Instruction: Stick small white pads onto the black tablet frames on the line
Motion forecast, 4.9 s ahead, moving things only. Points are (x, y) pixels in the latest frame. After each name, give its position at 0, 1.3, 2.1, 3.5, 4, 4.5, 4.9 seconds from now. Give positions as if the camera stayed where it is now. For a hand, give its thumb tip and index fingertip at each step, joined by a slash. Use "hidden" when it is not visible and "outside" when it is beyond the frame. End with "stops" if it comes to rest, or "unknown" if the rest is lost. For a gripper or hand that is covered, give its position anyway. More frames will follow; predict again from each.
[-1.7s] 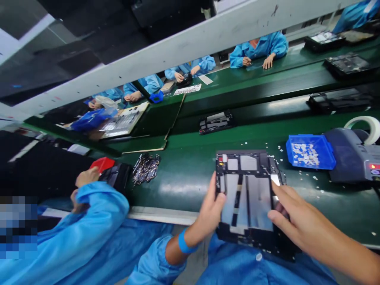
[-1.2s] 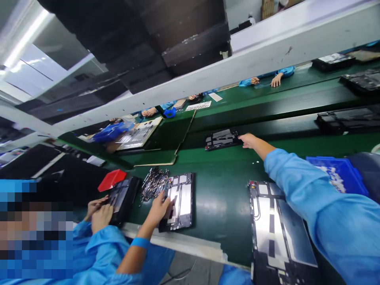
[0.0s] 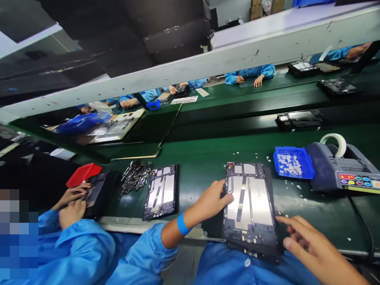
black tablet frame: (249, 204) (257, 217) stops
left hand: (232, 195)/(235, 182) (232, 184)/(233, 176) (234, 185)/(236, 188) (231, 186)/(232, 186) (230, 185)/(231, 186) (229, 184)/(230, 185) (223, 181)/(229, 178)
right hand: (281, 231)/(273, 210) (237, 179)/(236, 181) (239, 182)/(237, 184) (239, 181)/(238, 187) (239, 181)/(238, 186) (284, 164)/(286, 171) (239, 173)/(244, 180)

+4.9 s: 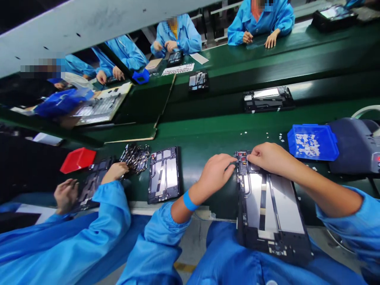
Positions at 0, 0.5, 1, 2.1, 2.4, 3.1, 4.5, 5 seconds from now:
small piece of white tape: hidden hidden hidden hidden hidden (368, 184) (276, 162) hidden
left hand: (232, 166)/(239, 162) (236, 168)/(243, 161) (235, 169)/(243, 161) (245, 159)/(244, 158) (252, 157)/(242, 154) (234, 148)/(228, 146) (270, 163)/(264, 159) (253, 163)/(251, 158)
right hand: (250, 157)/(256, 164) (250, 157)/(254, 164) (256, 164)/(247, 160) (297, 185)/(285, 179) outside outside/(379, 180) (297, 160)/(292, 160) outside/(374, 123)

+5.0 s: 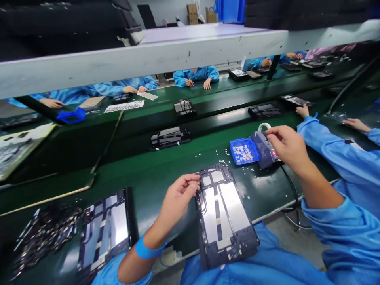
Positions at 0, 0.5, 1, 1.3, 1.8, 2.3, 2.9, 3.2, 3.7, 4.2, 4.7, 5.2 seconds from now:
small piece of white tape: hidden hidden hidden (278, 165) (255, 172) (203, 180) hidden hidden hidden hidden hidden hidden
left hand: (198, 182)/(199, 179) (187, 185)/(185, 182) (189, 188)/(184, 185) (188, 189)/(182, 186) (201, 188)/(199, 186) (198, 177)/(197, 181) (195, 193)/(198, 195) (195, 195)/(199, 196) (196, 182)/(197, 185) (198, 180)/(199, 183) stops
right hand: (265, 138)/(261, 136) (303, 147)/(296, 143) (298, 167)/(293, 155) (281, 164)/(279, 168) (253, 173)/(253, 176) (212, 177)/(209, 179) (215, 179)/(204, 177) stops

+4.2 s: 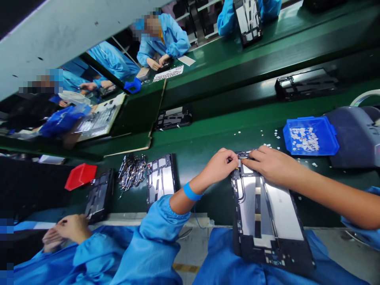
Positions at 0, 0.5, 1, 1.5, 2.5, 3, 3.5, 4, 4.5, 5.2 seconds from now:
black tablet frame: (267, 208) (268, 207) (268, 207) (267, 207) (257, 203) (194, 193) (152, 186) stops
left hand: (237, 162)/(237, 166) (237, 161)/(238, 166) (237, 161)/(238, 165) (237, 162)/(236, 158) (228, 207)/(221, 180) unknown
right hand: (257, 164)/(245, 162) (256, 165)/(244, 162) (256, 165)/(244, 162) (256, 165)/(245, 162) (283, 222)/(275, 185) (283, 178)/(278, 166) (263, 167)/(255, 159) (239, 161)/(235, 162) (239, 161)/(237, 162) (250, 158)/(251, 162)

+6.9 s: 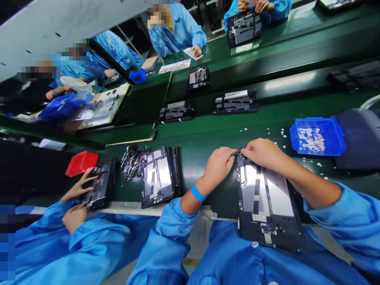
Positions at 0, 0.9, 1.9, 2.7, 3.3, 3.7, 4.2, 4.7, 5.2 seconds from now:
black tablet frame: (266, 196) (267, 194) (267, 194) (266, 192) (270, 193) (277, 198) (277, 198) (271, 198) (271, 197)
small piece of white tape: hidden hidden hidden hidden hidden (377, 178) (288, 166) hidden hidden
left hand: (231, 157)/(237, 152) (235, 160)/(240, 154) (233, 159)/(241, 154) (231, 161)/(240, 154) (238, 148)/(240, 146) (232, 151)/(233, 145) (270, 169)/(268, 161) (239, 156)/(239, 156) (242, 153)/(243, 156)
right hand: (245, 150)/(249, 157) (252, 156)/(245, 152) (256, 160)/(244, 154) (309, 170)/(297, 163) outside outside/(379, 174) (295, 168)/(291, 172) (262, 157)/(252, 154) (263, 158)/(250, 153)

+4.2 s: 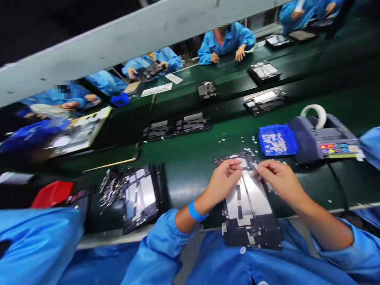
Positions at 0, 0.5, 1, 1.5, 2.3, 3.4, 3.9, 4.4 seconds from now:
black tablet frame: (248, 199) (245, 199) (246, 198) (247, 199) (248, 199) (227, 191) (175, 198) (123, 204)
black tablet frame: (265, 101) (265, 101) (265, 101) (265, 101) (265, 101) (265, 101) (252, 102) (243, 102)
left hand: (239, 173)/(239, 166) (215, 165)/(216, 165) (219, 162)/(220, 164) (221, 162)/(224, 164) (223, 164)/(222, 158) (208, 189)/(199, 171) unknown
right hand: (258, 169)/(258, 173) (235, 163)/(228, 162) (238, 164)/(227, 161) (237, 165)/(227, 162) (237, 164)/(228, 161) (247, 192)/(239, 178) unknown

